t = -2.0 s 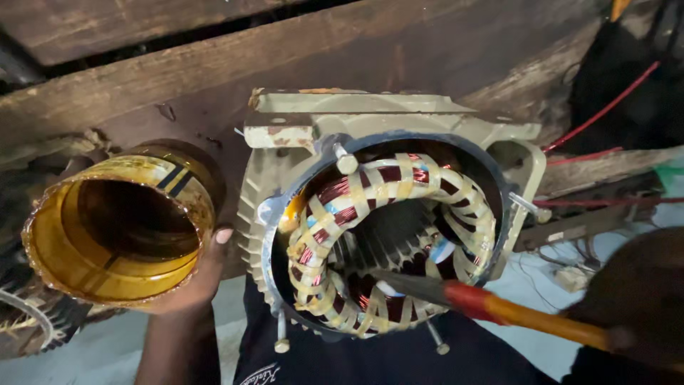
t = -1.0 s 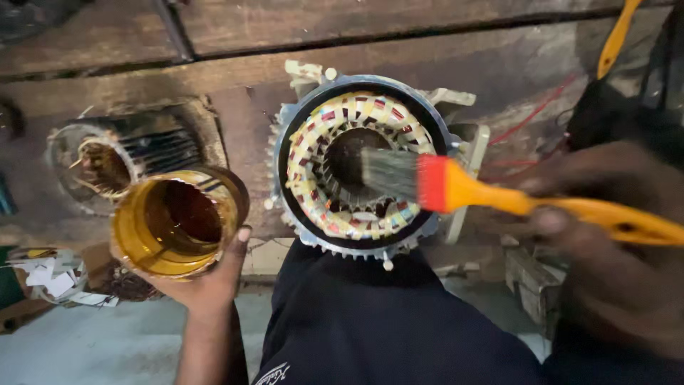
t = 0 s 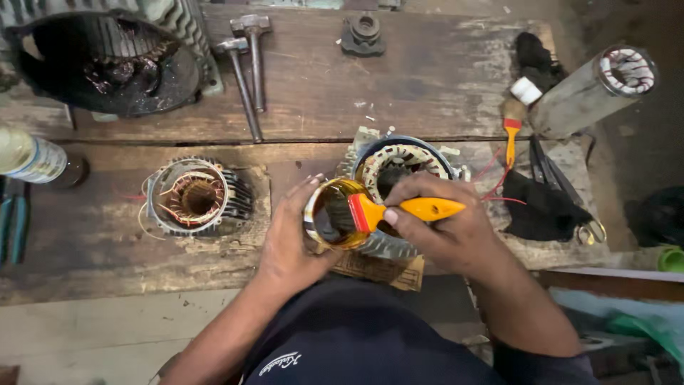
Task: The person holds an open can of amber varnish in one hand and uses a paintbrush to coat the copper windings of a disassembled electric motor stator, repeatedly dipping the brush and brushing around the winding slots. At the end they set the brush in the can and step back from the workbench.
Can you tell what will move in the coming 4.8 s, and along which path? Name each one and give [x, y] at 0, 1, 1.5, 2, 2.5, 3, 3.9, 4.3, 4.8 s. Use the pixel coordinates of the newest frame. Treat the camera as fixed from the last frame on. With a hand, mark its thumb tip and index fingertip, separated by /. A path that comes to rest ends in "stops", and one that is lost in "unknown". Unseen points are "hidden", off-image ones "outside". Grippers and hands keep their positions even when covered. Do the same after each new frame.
open can of amber varnish: [336, 215] [330, 191] [328, 189] [335, 181] [299, 195] [284, 224] [284, 227] [285, 238] [300, 187]
paintbrush with yellow handle and red band: [379, 213] [415, 206] [414, 206] [482, 208] [454, 202] [435, 189] [441, 175] [433, 176] [440, 183]
left hand: [342, 244]/[313, 182] [326, 223]/[309, 159] [326, 221]/[311, 155] [329, 216]/[312, 149] [331, 223]/[275, 174] [326, 246]/[262, 205] [313, 239]/[266, 209] [269, 209]/[287, 212] [320, 213]/[280, 162]
right hand: [394, 217]/[397, 203] [443, 211]/[448, 203] [451, 211]/[455, 203] [528, 215]/[522, 203] [495, 201]/[491, 196] [460, 191]/[448, 181] [446, 168]/[433, 169] [442, 167]/[435, 166] [441, 193]/[455, 167]

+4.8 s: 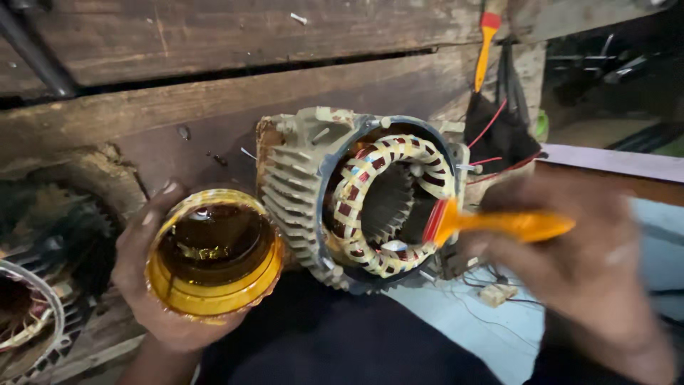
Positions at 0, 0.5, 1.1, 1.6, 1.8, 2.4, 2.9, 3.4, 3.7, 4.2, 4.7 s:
open can of amber varnish: [214, 255] [223, 271] [233, 319] [293, 341] [332, 342] [371, 357] [378, 353] [364, 333] [364, 323] [309, 335] [302, 341]
paintbrush with yellow handle and red band: [462, 221] [458, 242] [534, 258] [552, 252] [528, 349] [435, 366] [446, 284] [451, 223] [462, 201] [443, 160] [454, 152]
left hand: [266, 286]/[148, 215] [264, 301]/[162, 226] [261, 334]/[164, 301] [303, 349]/[243, 346] [341, 341]/[298, 350] [360, 350]/outside [362, 349]/outside [358, 331]/[341, 377] [354, 326]/[341, 365] [316, 331]/outside [310, 336]/outside
right hand: [463, 238]/[490, 199] [438, 246]/[475, 230] [592, 271]/[602, 275] [628, 269]/[624, 256] [601, 352]/[613, 333] [441, 368]/[449, 346] [493, 263]/[492, 243] [504, 197]/[503, 185] [519, 178]/[522, 161] [488, 134]/[482, 121] [495, 130]/[492, 114]

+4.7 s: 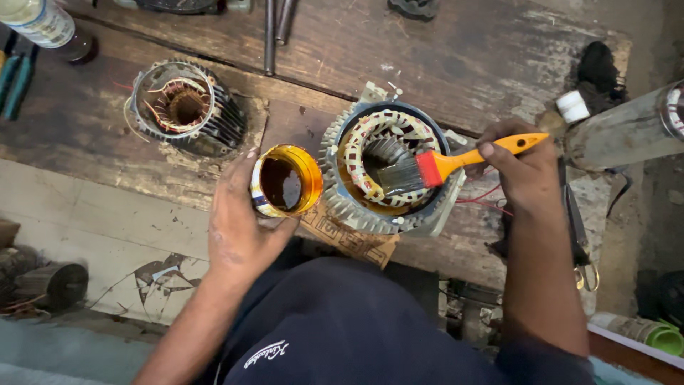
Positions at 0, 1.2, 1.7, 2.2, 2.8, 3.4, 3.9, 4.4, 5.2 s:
open can of amber varnish: [286, 182] [296, 190] [295, 194] [301, 195] [297, 192] [295, 179] [294, 139] [305, 125] [293, 114]
paintbrush with yellow handle and red band: [453, 163] [464, 185] [499, 178] [493, 190] [520, 180] [517, 212] [512, 236] [374, 188] [374, 157]
left hand: [291, 212]/[249, 155] [301, 221]/[265, 162] [302, 223]/[263, 168] [304, 225]/[271, 167] [302, 224]/[271, 162] [300, 212]/[268, 146] [293, 177]/[272, 93] [300, 168]/[292, 73] [281, 149]/[279, 65]
right hand: [484, 149]/[486, 141] [507, 196]/[502, 180] [526, 193]/[525, 179] [525, 208]/[529, 190] [555, 190]/[561, 183] [548, 225]/[553, 221] [544, 251]/[548, 249] [415, 215]/[434, 214] [413, 166]/[425, 167]

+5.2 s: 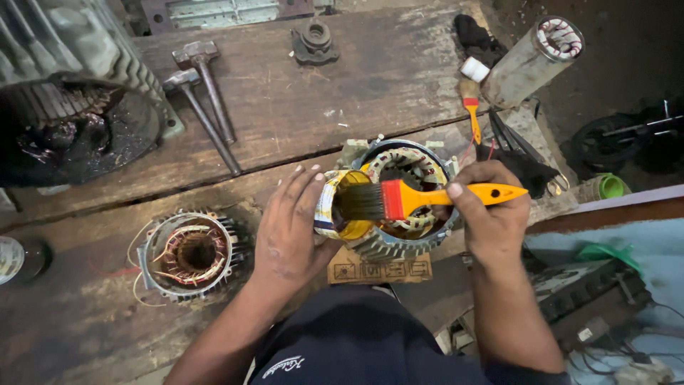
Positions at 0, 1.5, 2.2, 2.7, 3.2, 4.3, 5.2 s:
open can of amber varnish: [342, 204] [323, 197] [319, 200] [320, 209] [322, 211] [327, 206] [363, 240]
paintbrush with yellow handle and red band: [418, 198] [438, 172] [454, 203] [428, 222] [421, 199] [445, 168] [429, 117]
left hand: [339, 236]/[320, 176] [322, 234]/[296, 170] [320, 233]/[291, 176] [322, 242]/[292, 184] [325, 243]/[294, 184] [327, 242]/[302, 177] [373, 265]/[338, 224]
right hand: [455, 189]/[463, 184] [466, 153]/[467, 150] [484, 193]/[490, 188] [447, 232]/[456, 227] [438, 201]/[445, 195] [474, 164]/[480, 159] [453, 116]/[446, 99]

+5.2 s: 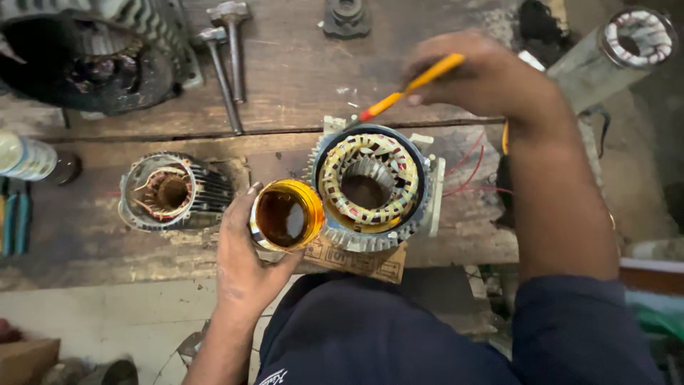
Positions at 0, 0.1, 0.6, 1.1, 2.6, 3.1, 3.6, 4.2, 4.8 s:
open can of amber varnish: [286, 216] [287, 219] [305, 222] [306, 224] [293, 235] [272, 194] [256, 162] [264, 165] [270, 167]
paintbrush with yellow handle and red band: [388, 102] [408, 102] [394, 102] [413, 74] [384, 167] [404, 160] [404, 151] [369, 173] [471, 161]
left hand: [299, 245]/[252, 192] [298, 247]/[250, 198] [316, 249]/[271, 202] [317, 252]/[271, 203] [306, 266]/[252, 213] [283, 232]/[234, 164] [268, 196]/[228, 128] [271, 200]/[240, 133] [277, 205]/[243, 131]
right hand: [416, 106]/[410, 84] [441, 110]/[438, 90] [398, 81]/[390, 71] [421, 44]/[415, 28] [399, 193]/[386, 173] [423, 182]/[428, 169] [430, 152]/[444, 139] [390, 176]/[401, 160] [491, 167]/[514, 157]

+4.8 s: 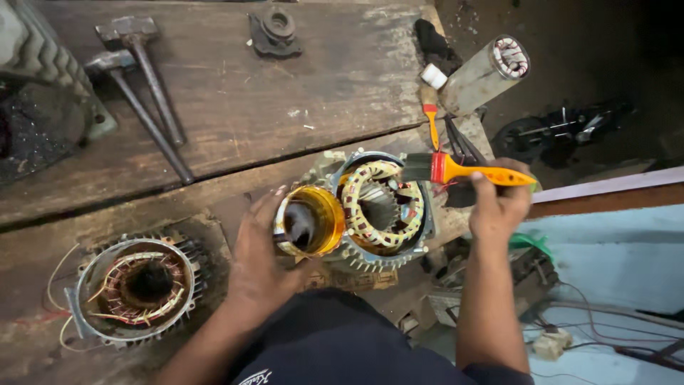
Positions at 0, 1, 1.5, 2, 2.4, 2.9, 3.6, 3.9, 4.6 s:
open can of amber varnish: [309, 221] [394, 181] [392, 178] [384, 175] [344, 175] [332, 183] [330, 193] [326, 198] [317, 213]
paintbrush with yellow handle and red band: [457, 170] [450, 165] [468, 147] [456, 140] [421, 136] [427, 154] [434, 169] [448, 182] [402, 190]
left hand: [316, 256]/[279, 192] [382, 215]/[384, 153] [379, 214]/[380, 150] [372, 211]/[369, 147] [341, 211]/[324, 150] [331, 217]/[308, 156] [331, 228]/[307, 166] [326, 235]/[300, 172] [317, 245]/[290, 184]
right hand: [476, 173]/[492, 163] [462, 160]/[479, 145] [493, 139]/[511, 124] [487, 129]/[492, 116] [443, 129]/[444, 114] [448, 159]/[449, 146] [458, 177]/[462, 164] [471, 194]/[478, 183] [418, 216]/[420, 204]

